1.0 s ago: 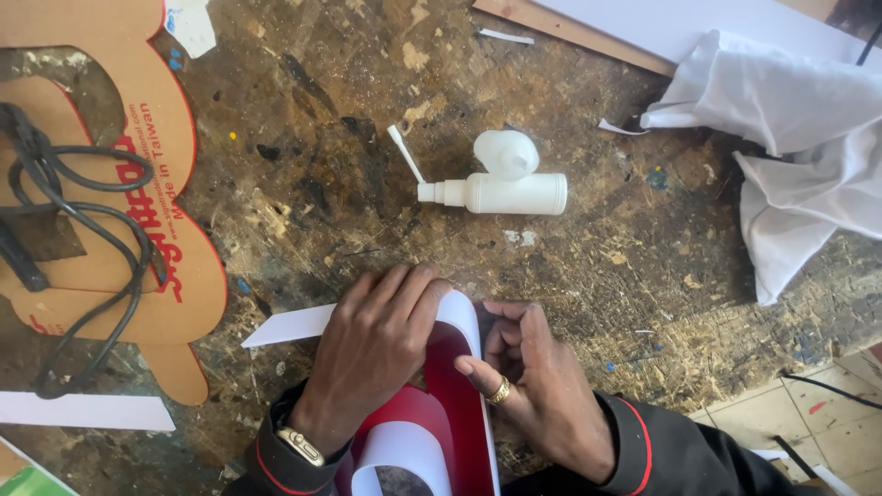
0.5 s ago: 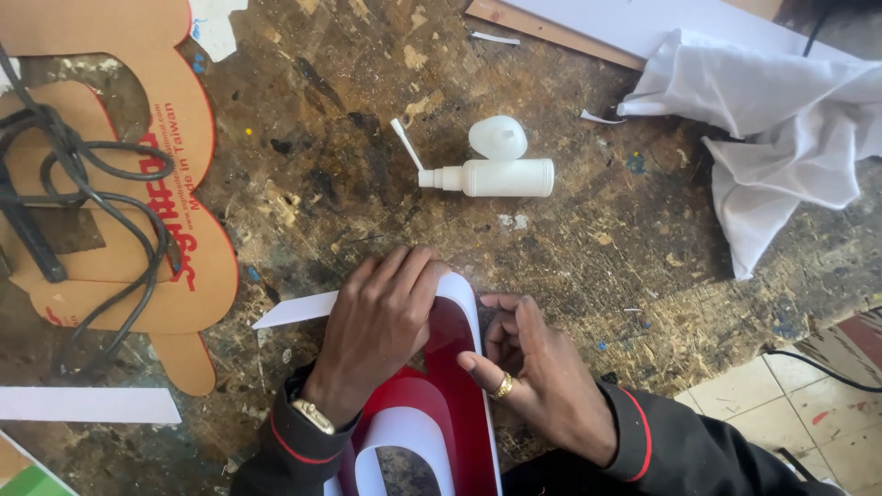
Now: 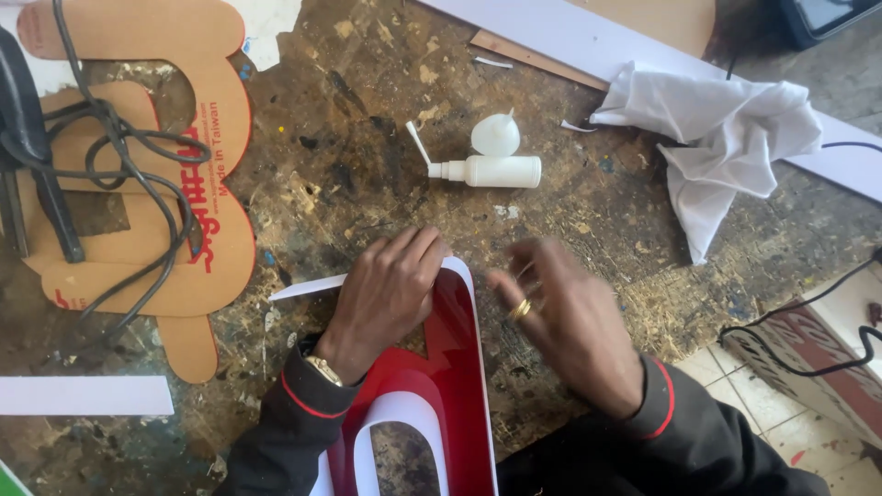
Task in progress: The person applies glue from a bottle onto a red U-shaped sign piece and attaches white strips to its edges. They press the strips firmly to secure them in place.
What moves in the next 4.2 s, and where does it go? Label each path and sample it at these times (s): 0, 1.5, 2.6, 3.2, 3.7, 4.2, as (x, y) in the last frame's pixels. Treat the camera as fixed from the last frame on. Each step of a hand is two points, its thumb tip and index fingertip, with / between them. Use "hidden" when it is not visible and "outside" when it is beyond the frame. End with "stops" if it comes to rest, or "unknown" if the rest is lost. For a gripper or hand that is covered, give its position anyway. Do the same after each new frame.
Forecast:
small translucent glue bottle with nozzle: (495, 135) (440, 380) (441, 349) (474, 399) (544, 223) (544, 223)
left hand: (419, 258)/(440, 250) (437, 248)/(433, 259) (438, 251)/(437, 256) (433, 253)/(439, 242) (432, 251)/(438, 248) (438, 259)/(450, 243)
right hand: (492, 280)/(512, 263) (437, 364)/(423, 394) (443, 337)/(424, 358) (455, 402)/(447, 397) (515, 293)/(556, 269) (470, 320)/(477, 277)

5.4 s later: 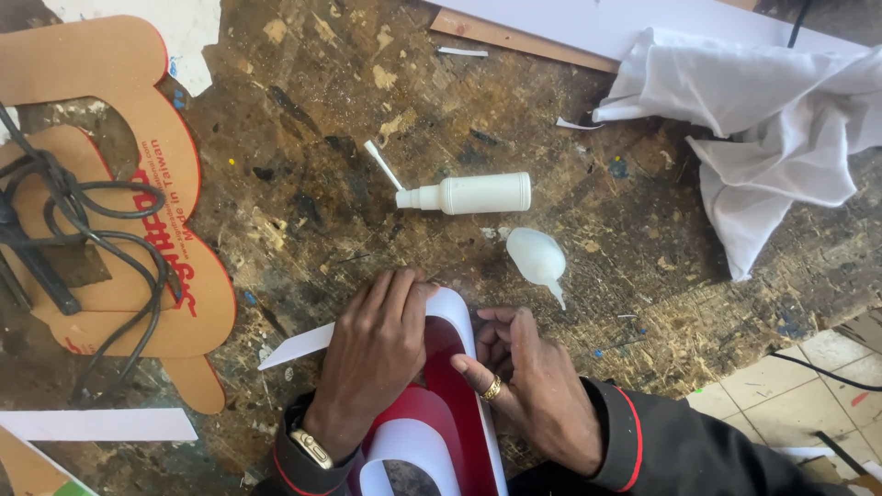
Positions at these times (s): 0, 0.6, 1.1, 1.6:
right hand: (456, 364)/(490, 322) (457, 362)/(463, 301) (458, 362)/(463, 298) (459, 362)/(474, 304)

